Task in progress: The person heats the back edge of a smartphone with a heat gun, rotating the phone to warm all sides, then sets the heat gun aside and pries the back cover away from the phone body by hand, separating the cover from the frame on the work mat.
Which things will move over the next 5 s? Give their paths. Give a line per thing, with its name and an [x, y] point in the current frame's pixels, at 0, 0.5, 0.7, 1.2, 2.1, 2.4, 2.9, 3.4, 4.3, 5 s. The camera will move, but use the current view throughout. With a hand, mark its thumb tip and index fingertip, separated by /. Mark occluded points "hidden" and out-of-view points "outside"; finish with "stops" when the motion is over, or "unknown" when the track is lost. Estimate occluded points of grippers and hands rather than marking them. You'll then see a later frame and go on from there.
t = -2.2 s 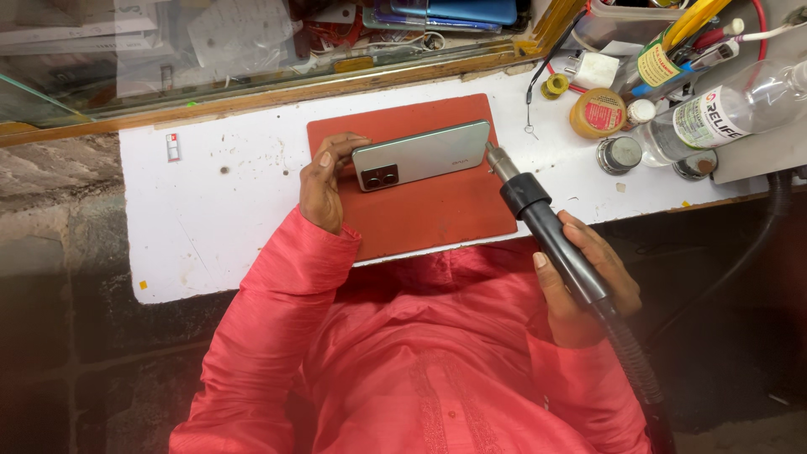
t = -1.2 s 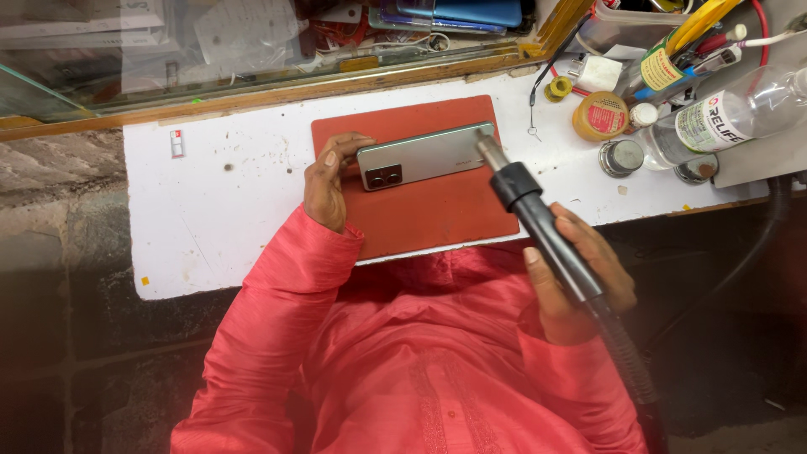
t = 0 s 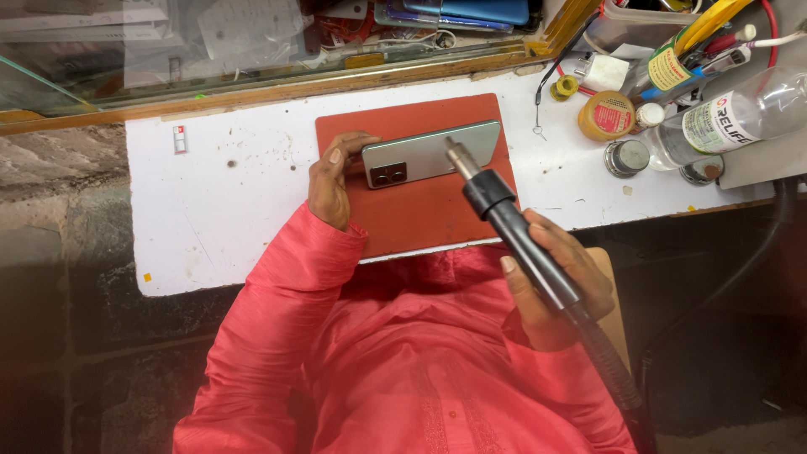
black heat gun with hose: [512, 227] [461, 236] [488, 230] [445, 236] [438, 251] [443, 239] [440, 240] [439, 248] stops
left hand: [332, 151]/[374, 144] [332, 154]/[372, 141] [333, 154]/[373, 141] [334, 152]/[375, 141] [332, 152]/[375, 141] [328, 142]/[362, 119] [324, 129]/[365, 111] [318, 124]/[360, 104] stops
right hand: [508, 258]/[532, 226] [468, 272]/[488, 236] [487, 263]/[509, 231] [452, 269]/[470, 235] [442, 278]/[456, 245] [451, 273]/[465, 240] [447, 275]/[462, 240] [444, 279]/[457, 245] stops

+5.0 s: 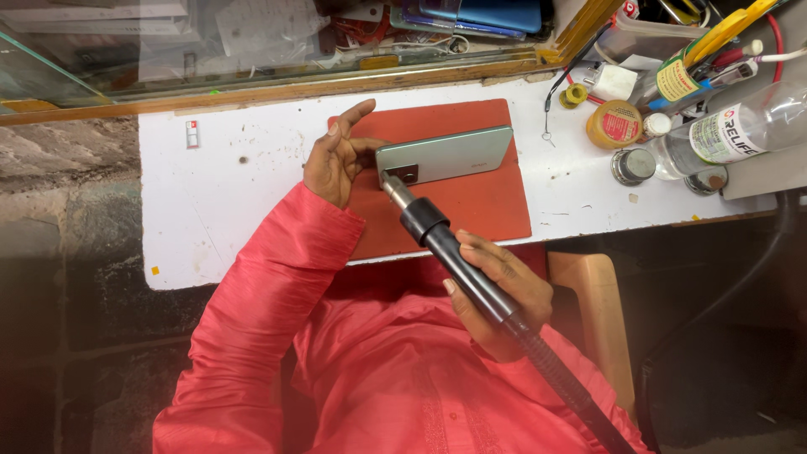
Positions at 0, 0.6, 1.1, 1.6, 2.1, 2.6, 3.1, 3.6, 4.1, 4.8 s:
black heat gun with hose: [449, 250] [470, 236] [462, 238] [447, 259] [444, 257] [449, 250] [449, 253] [475, 258] [463, 259] [471, 257]
left hand: [332, 126]/[369, 106] [333, 126]/[369, 105] [332, 127]/[369, 106] [332, 128]/[368, 106] [332, 126]/[368, 106] [332, 128]/[368, 107] [333, 129]/[368, 106] [334, 129]/[369, 106] [336, 129]/[370, 105] [381, 164]/[375, 114]
right hand: [451, 278]/[466, 246] [471, 270]/[492, 238] [465, 270]/[485, 239] [449, 285]/[461, 253] [447, 288]/[459, 254] [452, 283]/[467, 251] [452, 285]/[466, 253] [470, 284]/[485, 255] [462, 284]/[477, 255] [469, 284]/[484, 255]

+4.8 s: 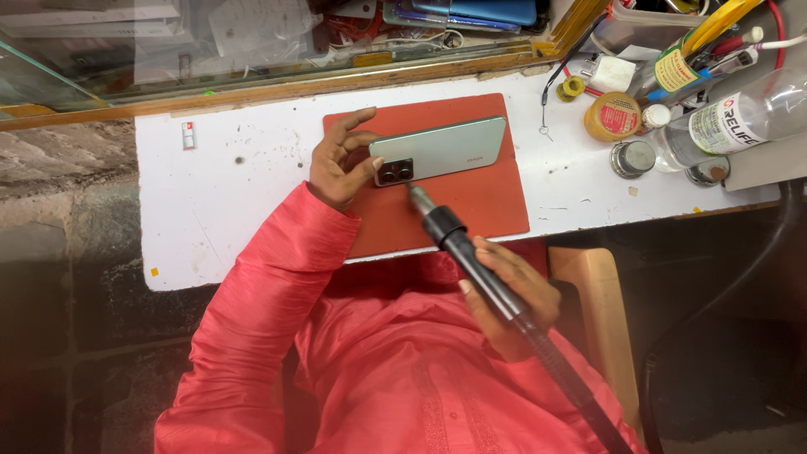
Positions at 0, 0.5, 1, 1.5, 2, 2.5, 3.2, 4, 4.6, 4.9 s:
black heat gun with hose: [468, 253] [460, 256] [507, 246] [533, 238] [496, 246] [492, 249] [504, 245] [554, 228] [558, 223] [548, 236]
right hand: [466, 281]/[481, 251] [462, 284]/[477, 254] [501, 273]/[522, 244] [520, 262]/[546, 235] [494, 275]/[514, 244] [493, 276]/[513, 247] [505, 271]/[526, 243] [545, 249]/[574, 225] [552, 251]/[581, 225] [539, 259]/[566, 233]

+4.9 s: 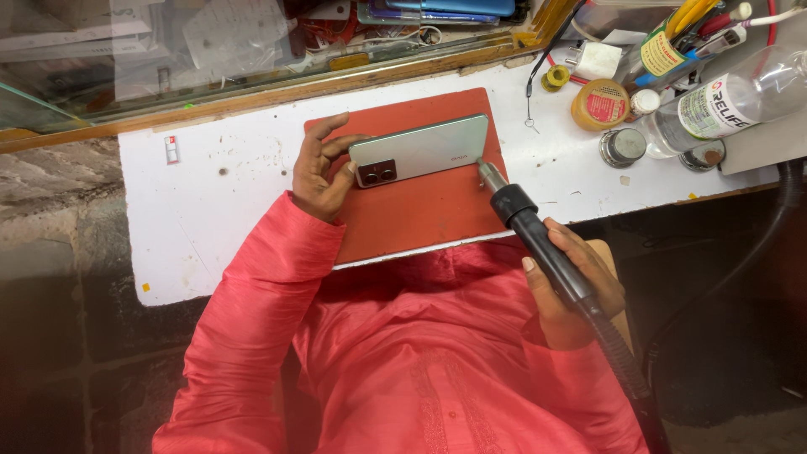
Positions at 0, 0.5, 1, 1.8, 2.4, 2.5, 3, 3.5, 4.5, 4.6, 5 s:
black heat gun with hose: [535, 233] [548, 213] [535, 216] [541, 225] [486, 233] [504, 229] [459, 236] [454, 236] [435, 242] stops
left hand: [349, 166]/[340, 118] [350, 166]/[341, 118] [350, 166]/[341, 118] [352, 173]/[347, 123] [353, 171]/[347, 122] [353, 171]/[347, 122] [353, 170]/[348, 122] [352, 171]/[346, 120] [326, 132]/[371, 126] [328, 128]/[375, 125] [322, 125]/[369, 114]
right hand: [527, 256]/[553, 229] [540, 240]/[570, 212] [528, 246]/[557, 217] [533, 254]/[562, 226] [488, 268]/[508, 235] [501, 263]/[524, 230] [464, 271]/[483, 237] [459, 272]/[478, 237] [441, 276]/[456, 242] stops

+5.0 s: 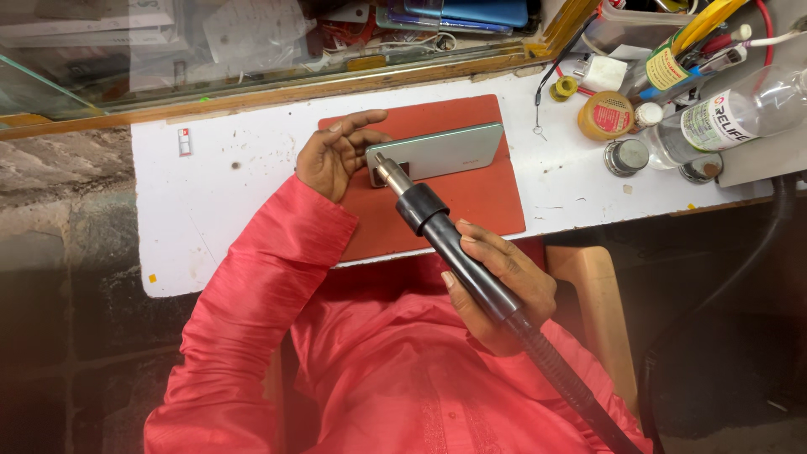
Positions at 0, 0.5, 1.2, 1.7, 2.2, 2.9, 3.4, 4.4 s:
black heat gun with hose: [446, 237] [442, 237] [439, 244] [441, 246] [464, 232] [495, 232] [442, 240] [437, 254]
left hand: [336, 124]/[382, 116] [334, 125]/[373, 105] stops
right hand: [451, 272]/[467, 240] [448, 274]/[463, 241] [444, 278]/[458, 245] [444, 278]/[459, 244] [462, 264]/[481, 232] [492, 264]/[514, 232] [448, 275]/[464, 240] [440, 284]/[452, 253]

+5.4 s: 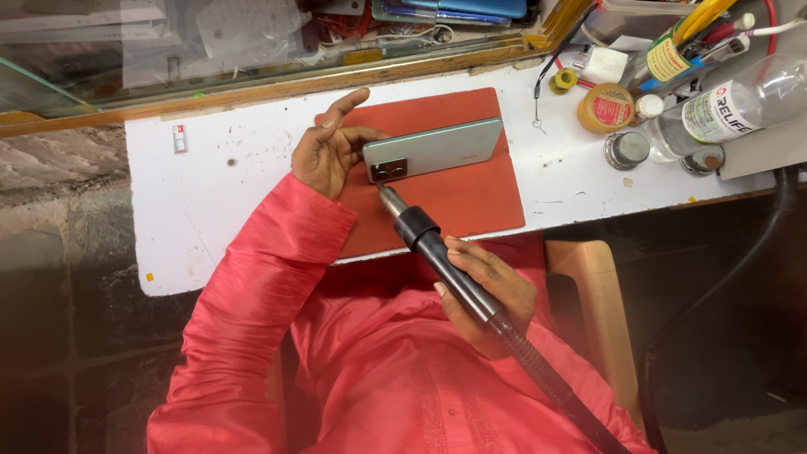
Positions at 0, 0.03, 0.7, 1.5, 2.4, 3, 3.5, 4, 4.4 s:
black heat gun with hose: [439, 253] [437, 253] [492, 243] [500, 244] [559, 218] [503, 225] [451, 233] [435, 247] [440, 237]
right hand: [441, 282]/[451, 251] [440, 282]/[451, 251] [487, 272]/[505, 242] [496, 273]/[515, 245] [551, 244]/[580, 218] [500, 256]/[523, 224] [455, 266]/[472, 232] [438, 275]/[450, 243] [445, 273]/[457, 238]

